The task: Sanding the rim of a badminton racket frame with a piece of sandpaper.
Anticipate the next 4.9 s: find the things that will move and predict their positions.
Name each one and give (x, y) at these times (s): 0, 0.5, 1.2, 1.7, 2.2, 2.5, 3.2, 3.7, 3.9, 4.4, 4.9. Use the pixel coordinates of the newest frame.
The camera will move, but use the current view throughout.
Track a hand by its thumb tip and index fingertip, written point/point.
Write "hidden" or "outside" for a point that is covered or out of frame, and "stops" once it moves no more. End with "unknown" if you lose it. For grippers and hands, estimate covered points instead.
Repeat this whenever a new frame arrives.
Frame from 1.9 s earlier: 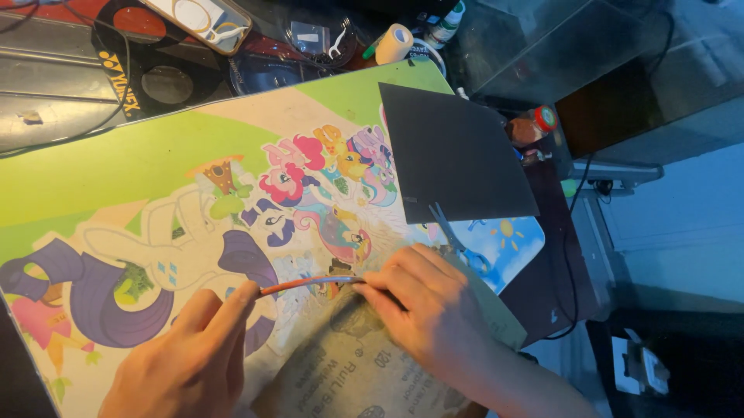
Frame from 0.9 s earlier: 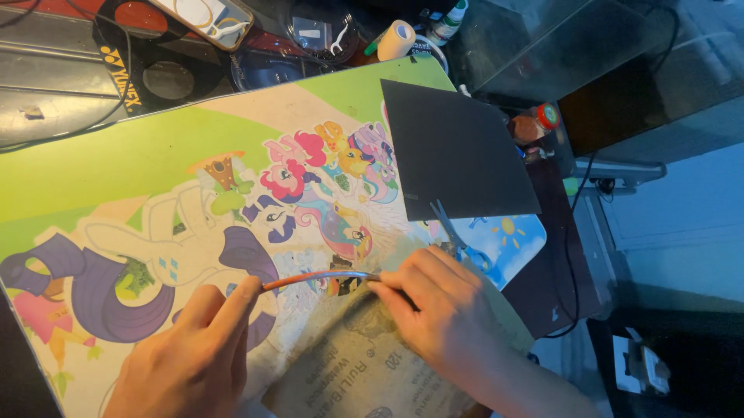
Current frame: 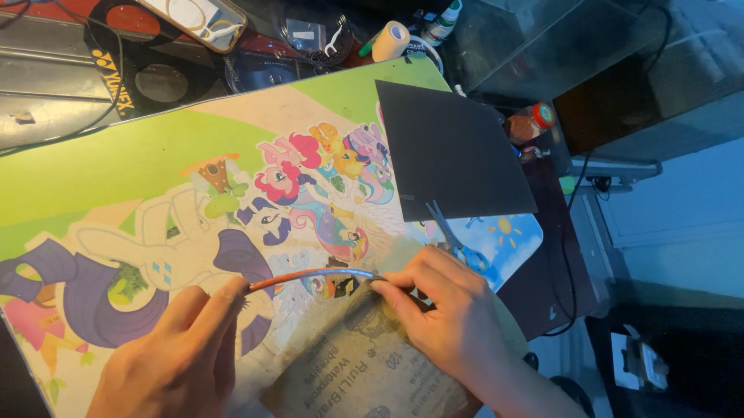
red and white badminton racket frame: (308, 273) (302, 270) (305, 270) (307, 272) (306, 270) (303, 269) (309, 270) (312, 266) (308, 266) (258, 287) (256, 298)
grey-green printed sandpaper sheet: (378, 358) (380, 353) (386, 356) (387, 356) (392, 356) (383, 352) (398, 358) (450, 348) (443, 333) (378, 353) (367, 347)
left hand: (231, 323)/(241, 284) (218, 326)/(228, 282) (214, 326)/(224, 284) (219, 324)/(228, 283) (210, 332)/(224, 284) (210, 334)/(223, 287) (218, 320)/(228, 284) (223, 311)/(227, 274) (238, 323)/(246, 281) (227, 318)/(232, 305) (211, 345)/(214, 327)
right hand: (380, 288)/(396, 283) (374, 283)/(382, 274) (382, 291)/(395, 283) (381, 291)/(392, 281) (388, 291)/(395, 287) (376, 283)/(384, 280) (395, 294)/(402, 291) (495, 277)/(486, 270) (473, 250)/(464, 240) (320, 272)/(309, 254) (314, 284)/(305, 262)

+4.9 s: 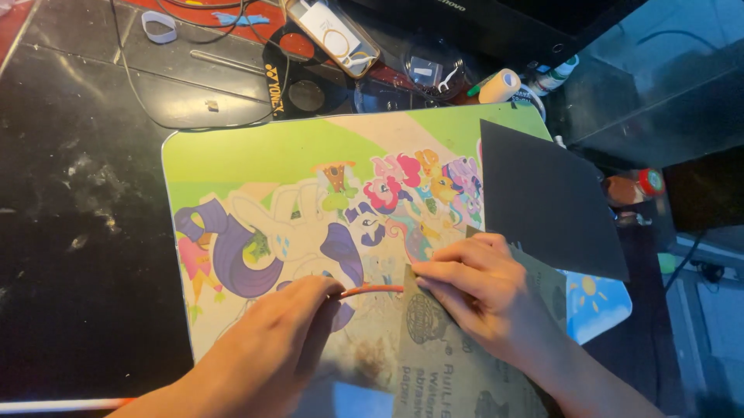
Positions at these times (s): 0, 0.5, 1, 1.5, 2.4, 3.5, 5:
red and white badminton racket frame: (372, 289) (367, 291) (344, 293) (342, 295) (352, 293) (341, 293) (349, 295)
grey-green printed sandpaper sheet: (465, 360) (453, 355) (432, 355) (425, 359) (446, 350) (427, 347) (428, 354)
left hand: (329, 318)/(333, 304) (327, 325)/(331, 305) (336, 319)/(326, 311) stops
right hand: (423, 290)/(420, 268) (415, 307)/(408, 277) (360, 295)/(364, 275) (357, 299)/(373, 291) (373, 294)/(395, 287) (355, 294)/(373, 288) (366, 297)/(388, 291)

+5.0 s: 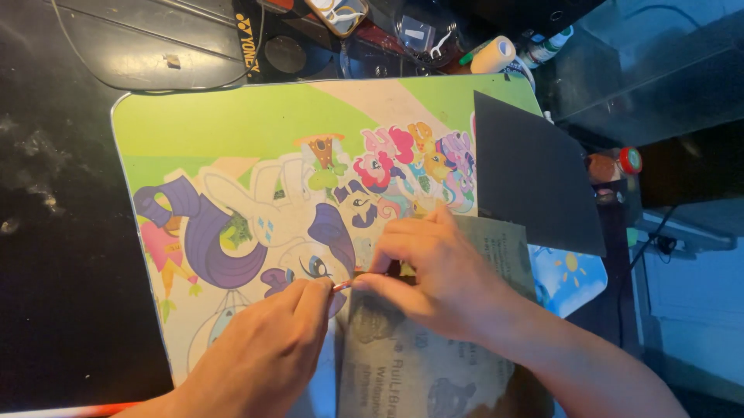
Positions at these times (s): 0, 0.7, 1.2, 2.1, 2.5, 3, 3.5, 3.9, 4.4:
red and white badminton racket frame: (343, 286) (348, 284) (340, 293) (339, 296) (379, 292) (377, 299) (375, 302) (365, 305) (359, 304)
grey-green printed sandpaper sheet: (430, 348) (433, 340) (429, 336) (433, 337) (491, 357) (483, 360) (486, 366) (470, 363) (455, 372)
left hand: (316, 323)/(320, 305) (313, 325)/(320, 304) (309, 337)/(324, 296) (310, 346)/(329, 296) (315, 333)/(328, 300) (338, 321)/(321, 317) (337, 329)/(319, 324) (334, 329)/(324, 313) (331, 331)/(322, 317)
right hand: (363, 289)/(386, 282) (367, 283)/(391, 276) (356, 287)/(380, 280) (355, 293)/(376, 289) (431, 301)/(443, 295) (417, 312)/(438, 310) (421, 309)/(441, 308) (403, 311)/(422, 307) (397, 312)/(408, 292)

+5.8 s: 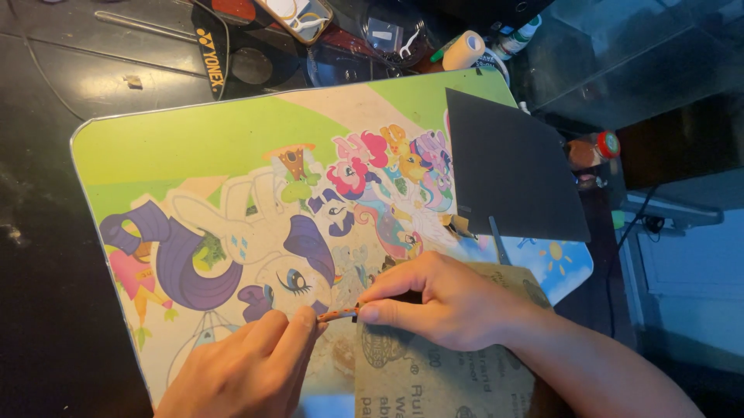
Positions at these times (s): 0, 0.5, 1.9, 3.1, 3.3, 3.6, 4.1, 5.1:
red and white badminton racket frame: (338, 313) (364, 331) (329, 338) (275, 313) (270, 310) (264, 320) (269, 316) (259, 326)
grey-green printed sandpaper sheet: (442, 366) (482, 393) (708, 295) (550, 402) outside (533, 399) (513, 417) outside
left hand: (307, 343)/(310, 307) (317, 354)/(313, 323) (422, 414)/(394, 396) (364, 399)/(354, 391) (361, 393)/(354, 386) (358, 396)/(352, 391) (358, 398)/(352, 393) outside/(322, 409)
right hand: (371, 320)/(359, 318) (411, 346)/(401, 341) (529, 408)/(519, 376) (472, 381)/(464, 359) (436, 393)/(436, 372) (458, 377)/(462, 347) (440, 391)/(440, 366) (456, 400)/(457, 364)

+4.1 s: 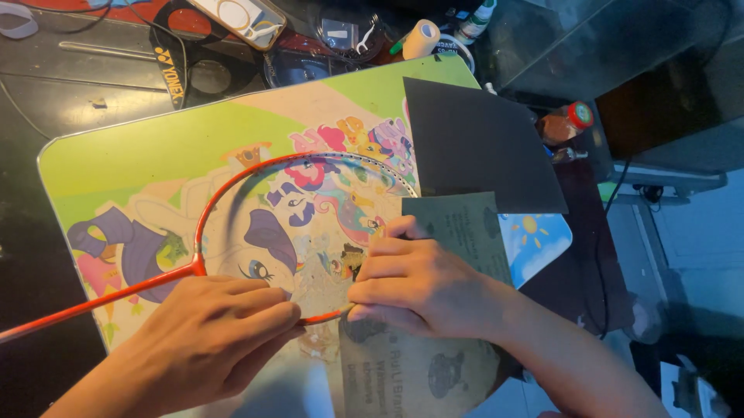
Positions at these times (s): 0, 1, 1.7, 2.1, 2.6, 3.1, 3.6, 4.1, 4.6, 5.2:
red and white badminton racket frame: (198, 266) (190, 275) (182, 271) (186, 273) (178, 284) (177, 279) (184, 284) (203, 339) (208, 378) (339, 223)
grey-green printed sandpaper sheet: (424, 346) (441, 346) (421, 334) (434, 340) (451, 331) (462, 318) (479, 295) (465, 260) (464, 234) (448, 277)
left hand: (291, 340)/(281, 333) (274, 361)/(259, 350) (279, 343)/(254, 336) (288, 357)/(250, 351) (280, 364)/(240, 363) (263, 367)/(227, 360) (261, 379)/(255, 361) outside (302, 255)/(291, 234) (314, 240)/(289, 229)
right hand: (358, 328)/(361, 307) (372, 333)/(377, 305) (359, 317)/(362, 291) (366, 338)/(364, 313) (401, 320)/(394, 296) (429, 294)/(416, 274) (457, 241)/(450, 226) (454, 191)/(450, 176) (458, 148)/(456, 133) (412, 190)/(404, 171)

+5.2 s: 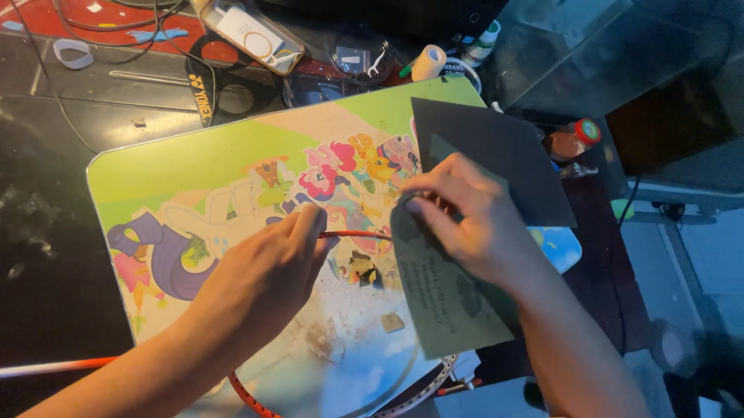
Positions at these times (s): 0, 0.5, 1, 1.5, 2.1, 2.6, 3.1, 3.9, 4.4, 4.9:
red and white badminton racket frame: (351, 233) (348, 235) (350, 242) (356, 248) (348, 250) (355, 242) (343, 249) (339, 243) (348, 248) (342, 252)
grey-green printed sandpaper sheet: (453, 284) (448, 256) (450, 264) (484, 324) (493, 236) (466, 321) (471, 230) (480, 229) (486, 230) (482, 238)
left hand: (328, 249)/(306, 238) (328, 253)/(314, 246) (322, 263)/(311, 253) (315, 282)/(317, 262) (299, 291)/(314, 263) (302, 291)/(309, 254) (304, 281)/(311, 260) (301, 290)/(300, 265) (314, 278)/(314, 263) (311, 281)/(310, 266)
right hand: (419, 204)/(411, 186) (430, 280)/(397, 232) (408, 285)/(399, 240) (402, 291)/(388, 241) (379, 268)/(373, 245) (415, 273)/(410, 256) (368, 266)/(369, 248) (381, 269)/(376, 250) (382, 273)/(381, 253) (369, 269)/(366, 252)

